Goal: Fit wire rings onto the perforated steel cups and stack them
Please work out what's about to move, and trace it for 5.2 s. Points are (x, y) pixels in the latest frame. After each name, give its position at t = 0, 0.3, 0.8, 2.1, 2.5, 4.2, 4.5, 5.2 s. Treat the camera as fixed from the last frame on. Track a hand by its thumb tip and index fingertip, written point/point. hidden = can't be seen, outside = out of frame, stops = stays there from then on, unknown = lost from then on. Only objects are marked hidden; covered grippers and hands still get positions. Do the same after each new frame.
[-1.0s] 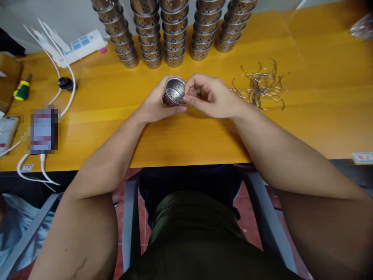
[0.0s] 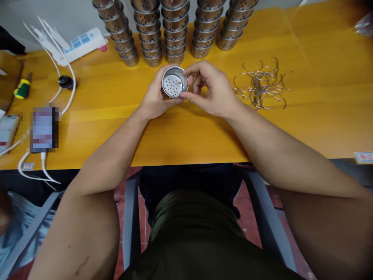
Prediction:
perforated steel cup: (174, 82) (173, 80) (170, 77) (233, 48) (239, 50) (259, 45) stops
perforated steel cup: hidden hidden hidden hidden (108, 8) hidden hidden outside
curved wire ring: (184, 80) (181, 73) (179, 70) hidden hidden hidden hidden hidden
left hand: (181, 101)/(177, 67) (183, 97)/(175, 57) (183, 93)/(172, 54) (174, 92)/(171, 62) (175, 93)/(173, 70) unknown
right hand: (176, 97)/(179, 80) (177, 97)/(177, 77) (178, 101)/(176, 80) (222, 69)/(233, 36) (229, 66)/(244, 44) (246, 48)/(252, 35) (247, 47)/(250, 36) (240, 47)/(241, 38)

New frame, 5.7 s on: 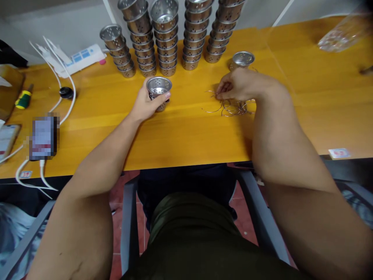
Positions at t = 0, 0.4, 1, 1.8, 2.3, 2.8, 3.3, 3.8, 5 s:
perforated steel cup: (159, 88) (166, 97) (167, 96) (166, 93) (173, 98) (173, 98) (173, 98) (172, 95) (169, 94)
curved wire ring: (214, 93) (213, 92) (201, 87) (189, 87) (183, 91) (179, 93) (177, 94) (174, 96) (172, 97)
left hand: (169, 97)/(162, 83) (174, 114)/(168, 87) (173, 113)/(167, 87) (173, 108)/(165, 83) (180, 119)/(174, 86) (181, 119)/(175, 87) (182, 119)/(175, 87) (181, 112)/(174, 87) (179, 115)/(173, 86)
right hand: (220, 99)/(219, 96) (220, 98)/(218, 100) (192, 87)/(198, 86) (179, 87)/(183, 88) (171, 89)/(178, 91) (171, 91)/(179, 92) (171, 89)/(179, 90) (170, 91)/(178, 94) (175, 107)/(179, 103)

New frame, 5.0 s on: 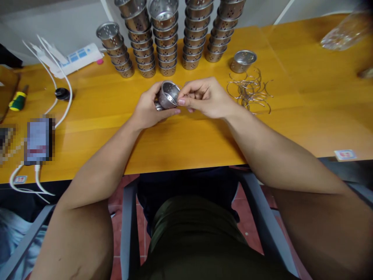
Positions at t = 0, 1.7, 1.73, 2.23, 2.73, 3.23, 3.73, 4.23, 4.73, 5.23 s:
perforated steel cup: (169, 95) (285, 23) (278, 28) (250, 52) (252, 51) stops
perforated steel cup: (159, 106) (159, 106) (159, 106) (160, 99) (158, 92) (159, 95) (159, 88) (155, 87) (164, 94) (171, 99)
curved wire ring: hidden (219, 99) (219, 99) (219, 99) (219, 99) (218, 99) (212, 95) (200, 83) (191, 86) (182, 91)
left hand: (180, 116)/(173, 86) (160, 129)/(158, 95) (160, 128)/(158, 97) (165, 116)/(159, 94) (163, 109)/(156, 79) (166, 110)/(158, 85) (168, 105)/(156, 75) (160, 105)/(154, 75) (169, 115)/(162, 83) (175, 120)/(171, 89)
right hand: (176, 108)/(179, 104) (261, 39)/outside (257, 41)/(291, 4) (238, 61)/(257, 46) unknown

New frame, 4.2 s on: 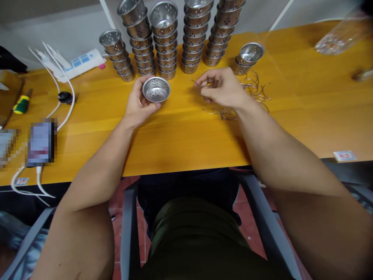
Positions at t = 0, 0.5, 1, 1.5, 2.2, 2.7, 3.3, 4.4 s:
perforated steel cup: (156, 90) (164, 97) (170, 102) (175, 104) (171, 104) (170, 104) (170, 103) (168, 96)
curved wire ring: (199, 86) (190, 90) (182, 94) (177, 104) (177, 104) (173, 106) (173, 107) (176, 91)
left hand: (160, 108)/(154, 79) (169, 117)/(162, 86) (175, 122)/(171, 92) (186, 124)/(179, 95) (177, 115)/(176, 101) (180, 119)/(175, 97) (180, 118)/(175, 96) (178, 112)/(170, 82)
right hand: (190, 94)/(195, 87) (177, 88)/(185, 88) (170, 95)/(178, 97) (169, 99)/(176, 94) (166, 107)/(179, 101) (169, 111)/(180, 103) (168, 113)/(179, 103) (173, 113)/(163, 100)

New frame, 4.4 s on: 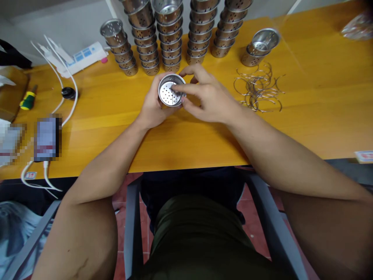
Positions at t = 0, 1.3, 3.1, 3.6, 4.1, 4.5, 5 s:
perforated steel cup: (171, 90) (291, 12) (267, 35) (269, 34) (268, 35) (273, 30) (273, 30)
perforated steel cup: (112, 31) (112, 31) (107, 32) (96, 18) outside (174, 90) (173, 94)
perforated steel cup: (118, 44) (118, 44) (113, 45) (107, 35) (91, 9) (167, 103) (165, 107)
left hand: (182, 107)/(173, 75) (177, 106)/(172, 85) (124, 39)/(124, 50) unknown
right hand: (177, 108)/(167, 94) (269, 48)/(298, 12) (254, 58)/(270, 32) (253, 57)/(271, 37) (258, 46)/(277, 31) (238, 49)/(228, 49) (219, 111)/(221, 112)

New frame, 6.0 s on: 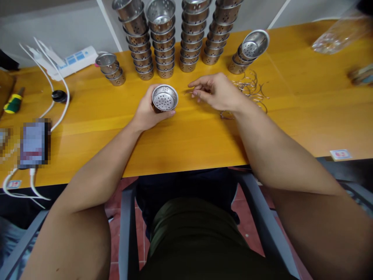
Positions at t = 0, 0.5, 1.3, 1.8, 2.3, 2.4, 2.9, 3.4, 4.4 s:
perforated steel cup: (165, 99) (158, 91) (159, 95) (170, 102) (175, 103) (173, 102) (167, 102) (167, 99) (164, 97)
perforated steel cup: (160, 110) (170, 115) stops
curved wire ring: (194, 94) (195, 91) (190, 87) (180, 93) (174, 108) (172, 109) (168, 107) (169, 108) (172, 89)
left hand: (176, 117)/(165, 90) (168, 107)/(154, 81) (169, 111)/(160, 84) (180, 123)/(170, 91) (184, 126)/(175, 89) (183, 123)/(174, 89) (179, 125)/(170, 90) (179, 124)/(170, 88) (176, 115)/(163, 83)
right hand: (183, 98)/(184, 93) (180, 88)/(186, 88) (178, 86)/(183, 86) (170, 93)/(175, 94) (168, 93)/(175, 92) (168, 94)/(176, 94) (169, 110)/(177, 102) (167, 116)/(176, 105) (174, 113)/(165, 99)

